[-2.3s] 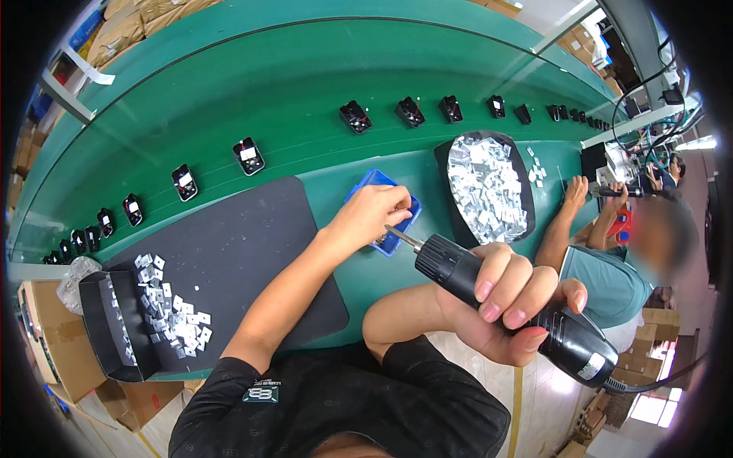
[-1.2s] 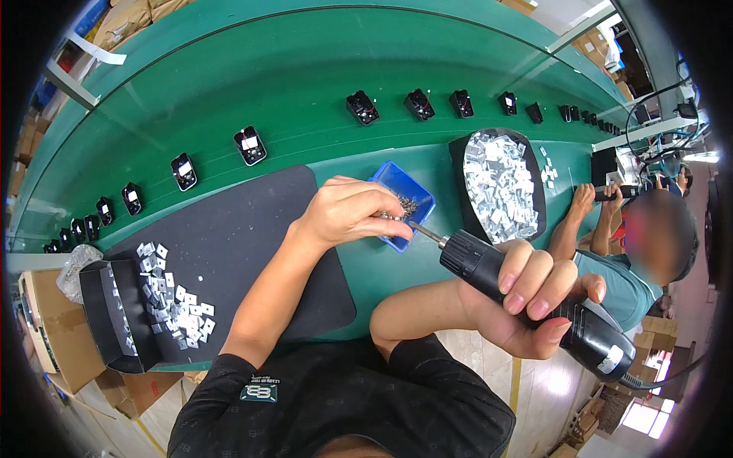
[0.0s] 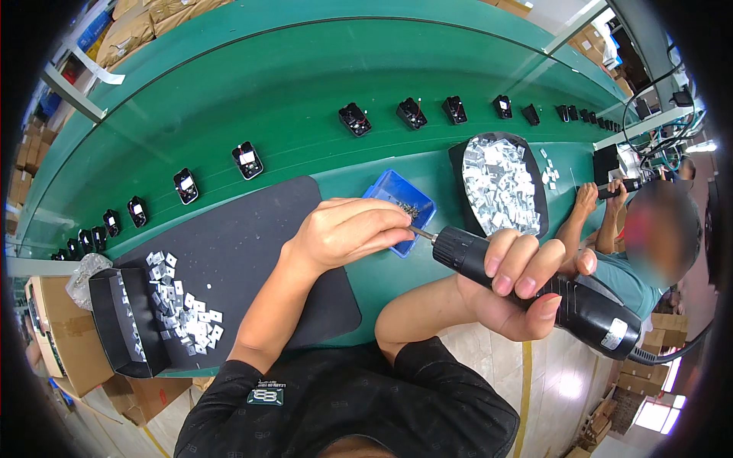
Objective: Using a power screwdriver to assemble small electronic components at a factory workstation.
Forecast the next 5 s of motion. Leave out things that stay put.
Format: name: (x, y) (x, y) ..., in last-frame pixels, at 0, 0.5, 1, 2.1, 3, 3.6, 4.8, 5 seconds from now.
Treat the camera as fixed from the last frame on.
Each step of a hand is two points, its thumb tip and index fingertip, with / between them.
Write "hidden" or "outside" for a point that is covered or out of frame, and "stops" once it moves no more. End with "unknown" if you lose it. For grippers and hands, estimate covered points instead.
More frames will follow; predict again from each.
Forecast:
black electric screwdriver: (533, 289) (533, 294) (531, 293) hidden (546, 289) (533, 257) (537, 274) (535, 272)
black plastic housing with red wire: (354, 119) (354, 119) (354, 119) (354, 119) (322, 162) (282, 242) stops
small silver screw: (410, 228) (398, 240) (393, 238) (404, 237) hidden hidden (410, 232) (410, 232)
left hand: (408, 239)/(400, 221) (410, 259)/(402, 231) (407, 253)/(399, 226) (398, 243)/(399, 229) (330, 190)/(326, 170) (233, 266)/(224, 240) (277, 239)/(265, 234) (280, 251)/(259, 224)
right hand: (555, 313)/(597, 258) (562, 331)/(601, 274) (558, 325)/(599, 270) unknown

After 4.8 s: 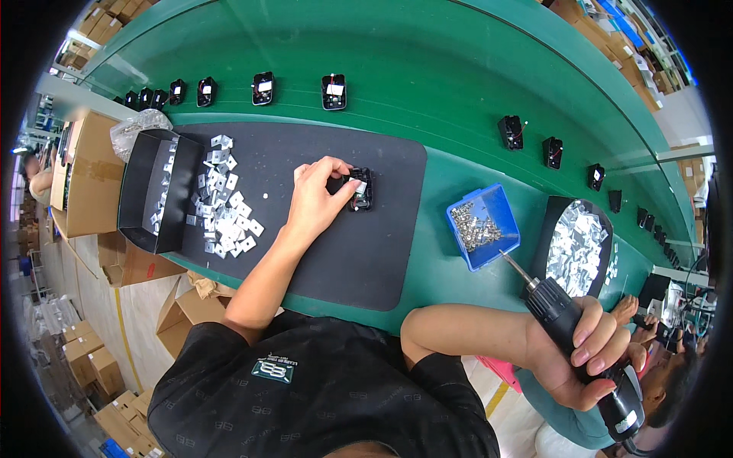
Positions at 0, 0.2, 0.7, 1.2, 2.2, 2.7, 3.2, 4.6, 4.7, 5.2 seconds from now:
black electric screwdriver: (584, 353) (584, 350) (571, 351) (565, 352) (575, 341) (577, 346) (578, 353) (606, 333) (607, 324) (592, 336)
black plastic housing with red wire: (360, 189) (360, 189) (397, 231) (429, 268) (431, 274) (438, 275) (442, 280) (466, 264) (468, 251) (456, 261)
small silver metal bracket: (356, 183) (359, 185) (395, 226) (425, 259) (427, 262) (435, 264) (440, 269) (466, 251) (468, 241) (459, 247)
small silver screw: (502, 252) (502, 252) (460, 255) (432, 265) (447, 274) (451, 270) (456, 278) hidden hidden hidden
left hand: (353, 185)/(344, 174) (352, 198)/(346, 162) (397, 262)/(404, 192) (421, 300)/(453, 210) (419, 305)/(459, 236) (430, 308)/(461, 240) (433, 311)/(468, 247) (448, 283)/(497, 232) (447, 273)/(496, 222) (445, 280)/(494, 231)
right hand: (599, 397)/(637, 362) (601, 395)/(640, 360) (594, 405)/(645, 353) (566, 412)/(636, 356) (569, 385)/(641, 331) (575, 412)/(655, 335) (580, 412)/(660, 342) (617, 388)/(672, 293) (608, 379)/(662, 257) (614, 406)/(679, 337)

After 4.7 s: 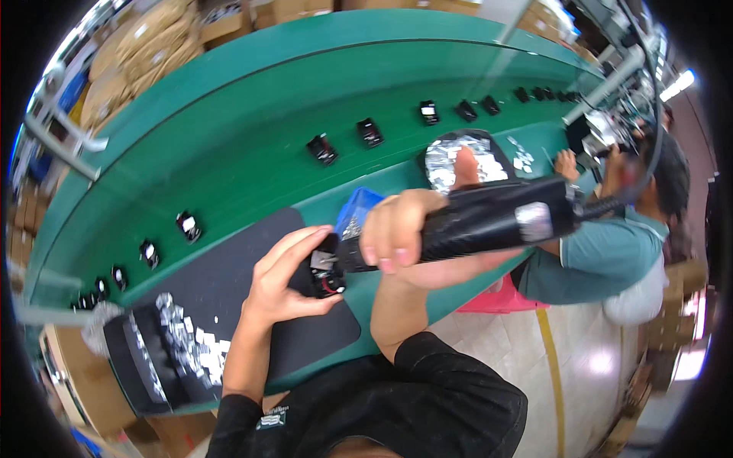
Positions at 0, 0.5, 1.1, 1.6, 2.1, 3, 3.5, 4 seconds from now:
black electric screwdriver: (458, 227) (430, 253) (394, 308) (404, 306) (397, 300) (401, 293) (407, 289) (415, 292)
black plastic housing with red wire: (326, 267) (324, 279) (313, 282) (311, 279) (312, 275) (322, 279) stops
small silver metal bracket: (323, 260) (319, 269) (309, 274) (307, 270) (309, 267) (320, 271) (320, 268) (325, 266)
left hand: (336, 291)/(326, 233) (335, 296)/(325, 241) (334, 306)/(309, 248) (330, 303)/(301, 242) (328, 299)/(307, 249) (329, 302)/(307, 280) (334, 303)/(305, 277) (336, 304)/(313, 277)
right hand: (531, 258)/(451, 130) (522, 285)/(516, 165) (468, 374)/(434, 318) (480, 392)/(430, 321) (493, 381)/(432, 293) (463, 295)/(434, 296) (475, 374)/(429, 291) (485, 378)/(440, 295)

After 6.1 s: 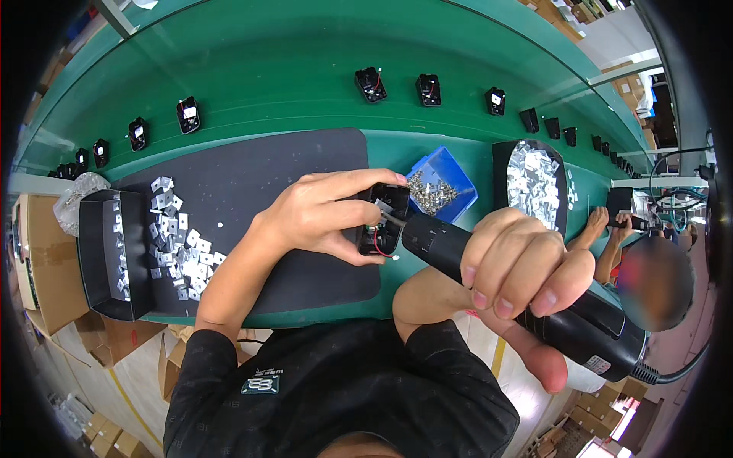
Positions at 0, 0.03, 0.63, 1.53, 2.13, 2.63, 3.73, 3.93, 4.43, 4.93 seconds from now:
black electric screwdriver: (521, 292) (522, 292) (525, 295) (571, 284) (574, 280) (572, 274) (566, 267) (564, 255) (563, 257) (569, 267)
black plastic housing with red wire: (383, 220) (383, 220) (388, 218) (312, 204) (334, 186) (321, 196) (297, 214) (291, 228) (310, 238) (334, 240)
small silver metal bracket: (383, 210) (383, 209) (387, 208) hidden hidden hidden (326, 201) stops
left hand: (380, 246)/(368, 217) (380, 246)/(368, 217) (383, 245)/(373, 215) (305, 214)/(312, 178) (320, 210)/(320, 161) (326, 220)/(321, 176) (275, 233)/(283, 190) (278, 237)/(278, 215) (309, 264)/(297, 234) (325, 201)/(328, 175)
right hand: (538, 396)/(548, 306) (536, 397)/(547, 306) (533, 399)/(551, 308) (596, 375)/(638, 278) (599, 372)/(633, 277) (602, 358)/(632, 269) (623, 328)/(640, 261) (625, 313)/(641, 245) (613, 334)/(647, 236) (613, 349)/(646, 245)

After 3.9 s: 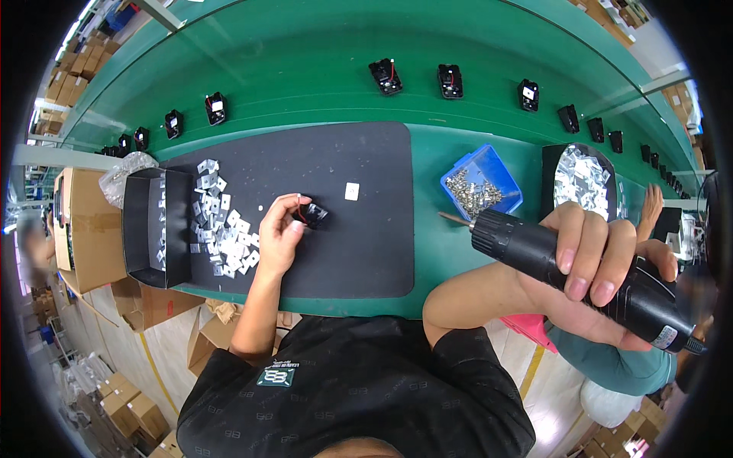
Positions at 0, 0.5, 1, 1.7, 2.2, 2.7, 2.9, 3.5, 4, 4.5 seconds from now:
black electric screwdriver: (578, 273) (576, 275) (581, 289) (595, 286) (590, 281) (597, 286) (597, 287) (607, 297) (593, 316) (592, 328)
black plastic housing with red wire: (310, 214) (330, 225) (345, 228) stops
small silver metal bracket: (352, 191) (352, 191) (350, 190) (356, 202) (331, 227) (337, 219) (346, 221) stops
small silver screw: hidden hidden hidden (362, 188) (362, 188) (362, 188) (362, 188) (370, 187) (426, 253) (433, 261)
left hand: (301, 222)/(305, 201) (332, 251)/(321, 221) (352, 191)/(356, 165) (354, 213)/(352, 201) (325, 233)/(322, 231) (329, 227)/(326, 214) (338, 199)/(333, 180) (366, 194)/(363, 185) (412, 255)/(420, 245) (417, 266)/(426, 255)
right hand: (641, 359)/(672, 273) (619, 382)/(680, 262) (615, 401)/(678, 274) (628, 393)/(683, 283) (630, 389)/(679, 276) (631, 392)/(681, 286) (633, 391)/(683, 281) (633, 396)/(682, 300) (629, 403)/(671, 327) (619, 416)/(657, 359)

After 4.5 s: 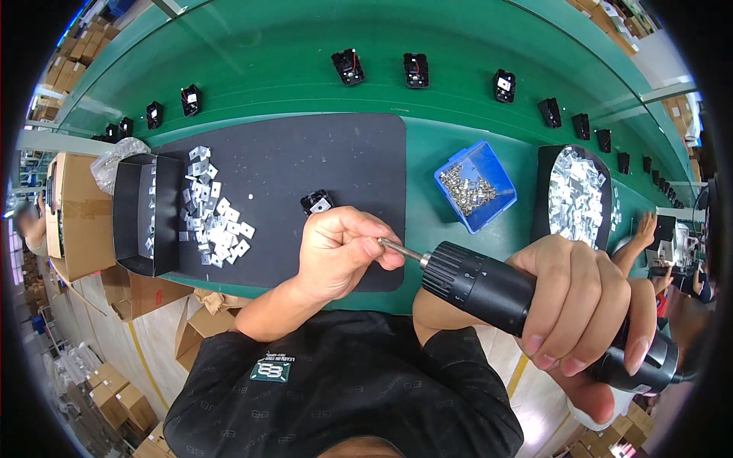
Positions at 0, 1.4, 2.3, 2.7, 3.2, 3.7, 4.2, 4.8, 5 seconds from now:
black electric screwdriver: (547, 315) (359, 218) (364, 214) (356, 214) (412, 224) (535, 263) (544, 210) (554, 227) (565, 236)
black plastic housing with red wire: (320, 205) (332, 222) (327, 220) (324, 220) (308, 188) (281, 134) (260, 89) stops
black plastic housing with red wire: (348, 66) (348, 66) (348, 66) (348, 66) (348, 66) (322, 69) (335, 183) (317, 195) (317, 195)
small silver metal bracket: (321, 206) (316, 216) (315, 216) (314, 215) (302, 182) (278, 130) (260, 87) stops
left hand: (366, 246)/(376, 235) (332, 245)/(327, 194) (334, 245)/(328, 194) (334, 246)/(326, 195) (319, 206)/(311, 161) (322, 90)/(316, 57) (332, 213)/(327, 193) (206, 213)/(200, 206) (210, 202)/(206, 195)
right hand: (585, 421)/(631, 355) (361, 229)/(376, 173) (367, 224)/(377, 170) (346, 216)/(364, 199) (444, 241)/(455, 177) (546, 264)/(575, 233) (549, 190)/(569, 174) (571, 214)/(591, 196) (578, 230)/(595, 207)

